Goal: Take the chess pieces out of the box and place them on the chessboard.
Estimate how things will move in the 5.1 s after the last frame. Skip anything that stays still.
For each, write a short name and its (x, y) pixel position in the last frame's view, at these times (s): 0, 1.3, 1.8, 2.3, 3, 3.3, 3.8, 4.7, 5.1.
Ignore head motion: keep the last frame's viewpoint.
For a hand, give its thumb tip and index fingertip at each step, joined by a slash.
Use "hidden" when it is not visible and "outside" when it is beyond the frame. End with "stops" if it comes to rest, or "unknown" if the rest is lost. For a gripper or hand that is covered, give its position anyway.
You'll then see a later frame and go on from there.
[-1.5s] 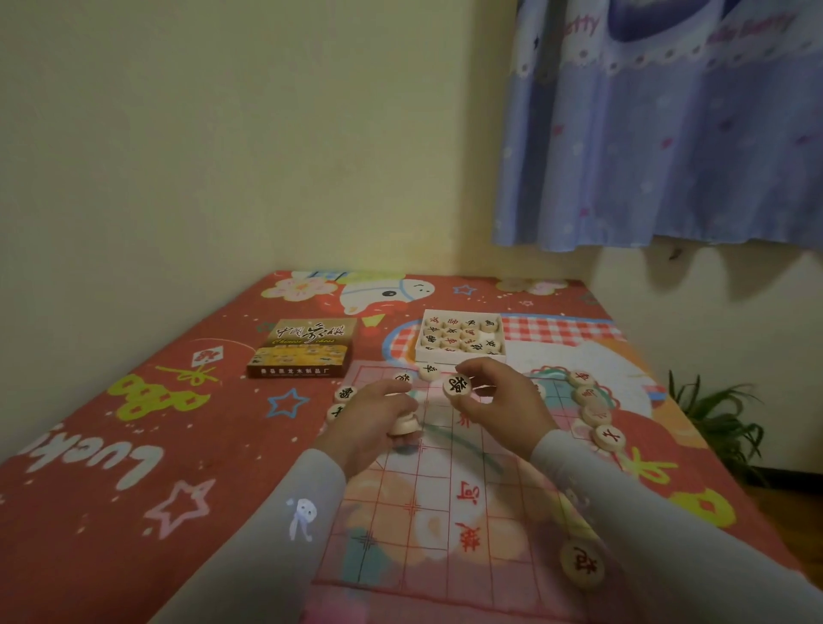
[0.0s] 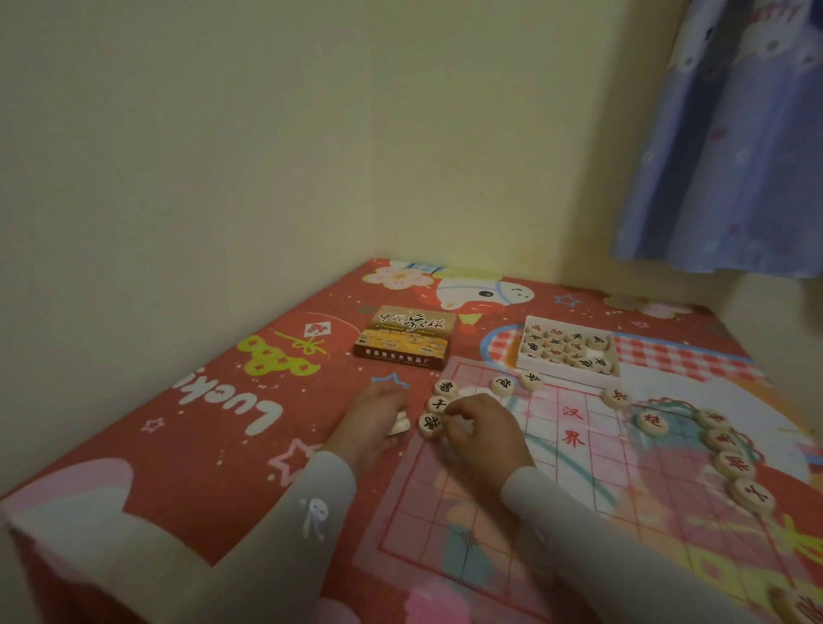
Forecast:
round wooden chess piece, red advisor: hidden (618, 432) outside (797, 569) (797, 569) (797, 568) (797, 568) hidden hidden
round wooden chess piece, black chariot: hidden hidden hidden hidden (641, 451) (649, 448) (583, 435) (483, 349) (465, 350)
round wooden chess piece, black horse: hidden hidden hidden hidden (592, 451) (576, 450) (525, 429) (454, 361) (456, 366)
left hand: (407, 404)/(412, 389) (542, 422)/(537, 386) (646, 468)/(629, 435) (658, 482)/(643, 444) (626, 466)/(616, 403) (614, 455)/(591, 405) (558, 436)/(539, 392) (462, 362)/(452, 357) (464, 364)/(454, 364)
right hand: (444, 414)/(442, 413) (607, 433)/(611, 410) (806, 548)/outside (795, 527)/(796, 553) (626, 452)/(641, 433) (635, 451)/(646, 428) (569, 436)/(578, 409) (477, 352)/(480, 346) (462, 353)/(472, 351)

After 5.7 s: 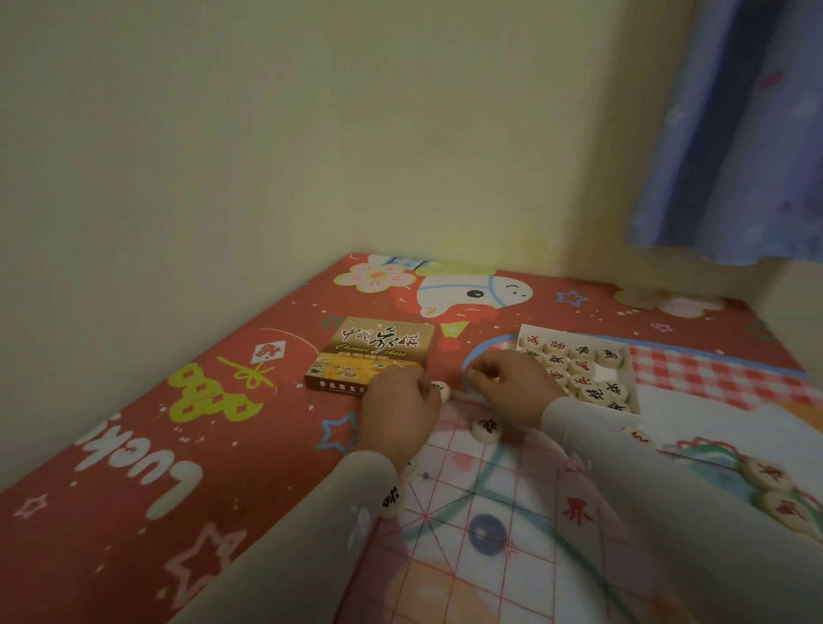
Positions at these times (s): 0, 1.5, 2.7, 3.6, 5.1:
round wooden chess piece, black horse: (440, 391) hidden hidden hidden (425, 411)
round wooden chess piece, black cannon: hidden hidden (590, 352) (630, 332) (603, 305)
left hand: (434, 384)/(430, 392) (530, 382)/(532, 375) (544, 368)/(538, 351) (544, 345)/(552, 323) (547, 307)/(550, 323)
right hand: (470, 370)/(474, 386) (577, 372)/(587, 362) (584, 353)/(584, 343) (612, 341)/(619, 321) (591, 341)/(595, 308)

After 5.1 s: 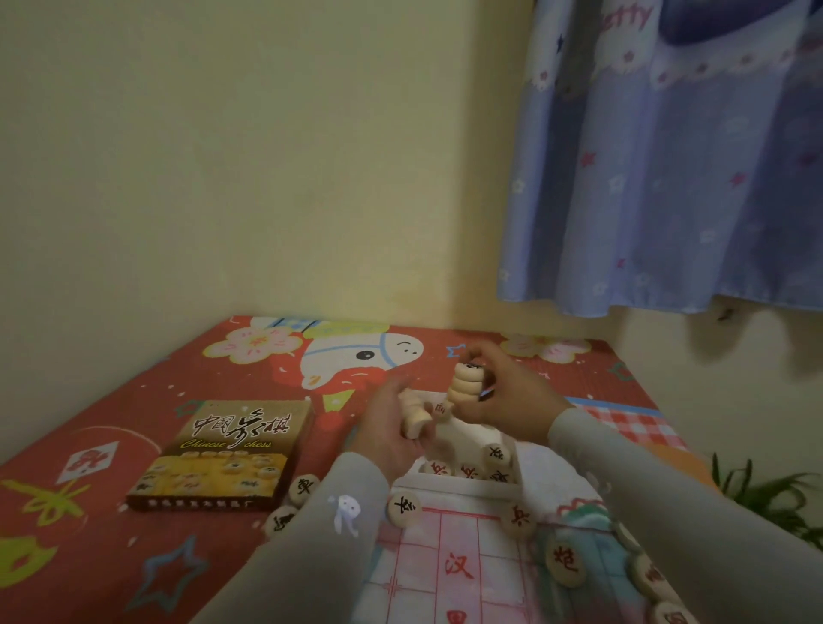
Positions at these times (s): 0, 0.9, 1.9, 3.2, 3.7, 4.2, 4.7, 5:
round wooden chess piece, black cannon: (469, 372) hidden (435, 471) (366, 609) outside outside outside outside
round wooden chess piece, red soldier: hidden hidden (329, 509) (188, 519) outside outside outside outside
round wooden chess piece, red character: hidden hidden (315, 549) (170, 564) outside outside outside outside
round wooden chess piece, black character: hidden hidden (319, 581) (176, 595) outside outside outside outside
left hand: (419, 376)/(423, 393) (374, 494)/(402, 480) (330, 496)/(373, 494) (189, 498)/(232, 509) (126, 612)/(180, 621) outside outside outside
right hand: (461, 413)/(462, 376) (349, 498)/(356, 488) (417, 508)/(423, 464) outside/(357, 614) outside outside outside outside

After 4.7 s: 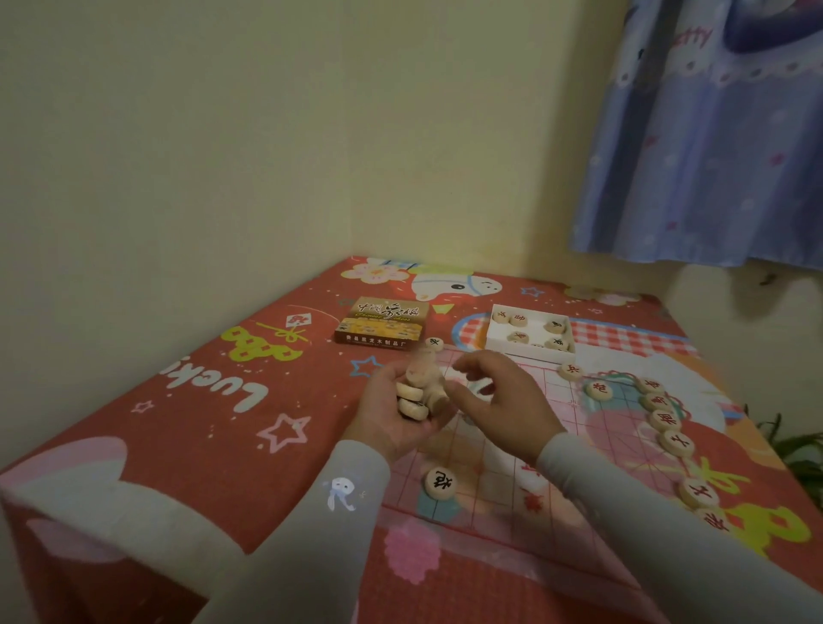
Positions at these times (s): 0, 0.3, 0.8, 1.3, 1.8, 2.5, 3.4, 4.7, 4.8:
round wooden chess piece, red soldier: (420, 373) (445, 377) (509, 361) (573, 375) (600, 405) (569, 397) hidden hidden (572, 399)
round wooden chess piece, black advisor: hidden hidden hidden hidden hidden hidden hidden (516, 387) (487, 395)
round wooden chess piece, red character: (410, 392) (431, 394) (424, 382) (441, 377) (465, 382) (462, 382) (503, 400) (408, 358) (378, 354)
round wooden chess piece, black character: (413, 409) (433, 413) (426, 400) (443, 396) (466, 399) (463, 400) (500, 418) (411, 374) (383, 371)
left hand: (426, 362)/(442, 369) (447, 362)/(465, 373) (439, 350)/(454, 365) (455, 343)/(470, 359) (479, 347)/(494, 363) (479, 348)/(494, 367) (522, 365)/(539, 390) (415, 323)/(442, 340) (383, 321)/(409, 336)
right hand: (448, 381)/(449, 370) (445, 383)/(439, 369) (511, 367)/(513, 363) (569, 378)/(572, 375) (602, 404)/(599, 402) (567, 390)/(573, 391) (526, 385)/(522, 390) (507, 394)/(512, 377) (478, 403)/(487, 389)

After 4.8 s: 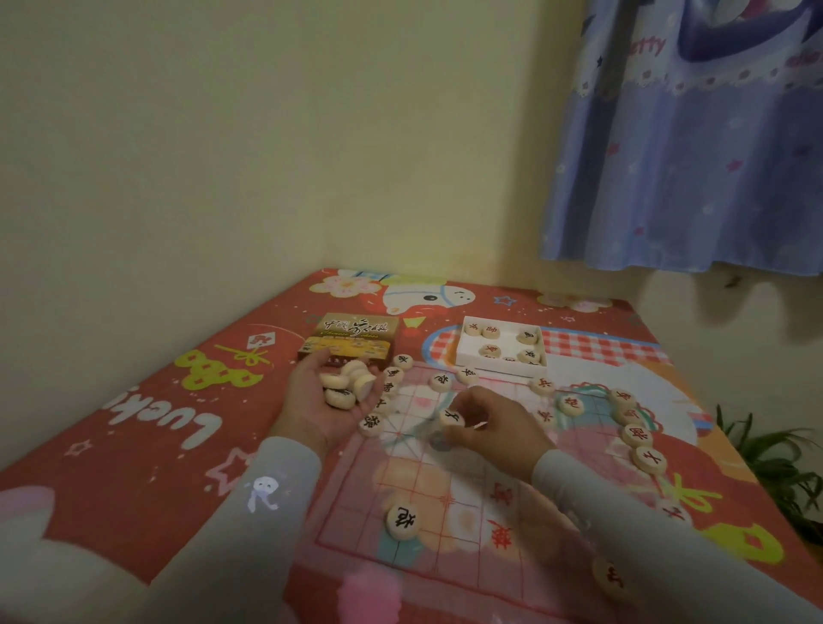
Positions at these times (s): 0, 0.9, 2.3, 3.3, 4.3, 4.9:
round wooden chess piece, black advisor: (451, 419) (356, 446) hidden (353, 444) hidden hidden
round wooden chess piece, black elephant: hidden hidden (410, 391) (343, 468) hidden hidden
round wooden chess piece, red character: (334, 381) (292, 410) (348, 406) (285, 417) (357, 419) (381, 426)
round wooden chess piece, black character: (339, 399) (297, 428) (351, 425) (290, 435) (359, 436) (365, 435)
left hand: (339, 345)/(367, 360) (294, 371)/(319, 389) (354, 372)/(390, 390) (285, 381)/(322, 394) (371, 390)/(398, 401) (383, 393)/(406, 396)
right hand: (441, 430)/(451, 414) (343, 445)/(359, 437) (403, 405)/(410, 380) (336, 471)/(349, 467) (381, 425)/(377, 406) (386, 412)/(386, 393)

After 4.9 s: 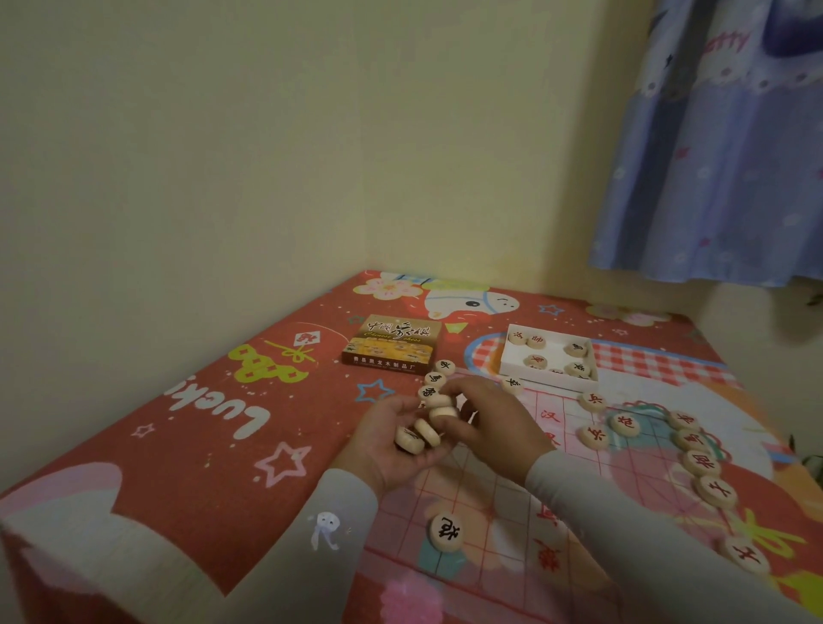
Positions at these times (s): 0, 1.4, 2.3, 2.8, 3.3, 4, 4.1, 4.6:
round wooden chess piece, black soldier: (442, 413) (527, 417) hidden hidden (511, 413) stops
round wooden chess piece, black soldier: hidden (408, 404) (456, 404) (495, 411) (511, 441) hidden hidden hidden
round wooden chess piece, red character: (427, 432) (401, 415) (446, 415) (470, 429) (441, 430) (465, 439) (479, 439) (518, 427)
round wooden chess piece, black character: (410, 440) (397, 426) (439, 427) (458, 440) (429, 441) (448, 445) (454, 446) (438, 438)
left hand: (430, 398)/(453, 404) (418, 390)/(428, 397) (457, 390)/(471, 398) (487, 409)/(499, 411) (458, 415)/(465, 413) (456, 399)/(486, 420) (462, 399)/(496, 422) (436, 392)/(466, 408)
right hand: (433, 419)/(433, 399) (524, 420)/(529, 413) (496, 397)/(498, 399) (487, 416)/(493, 407) (509, 448)/(508, 436) (483, 440)/(488, 433) (477, 450)/(483, 438) (510, 441)/(516, 424)

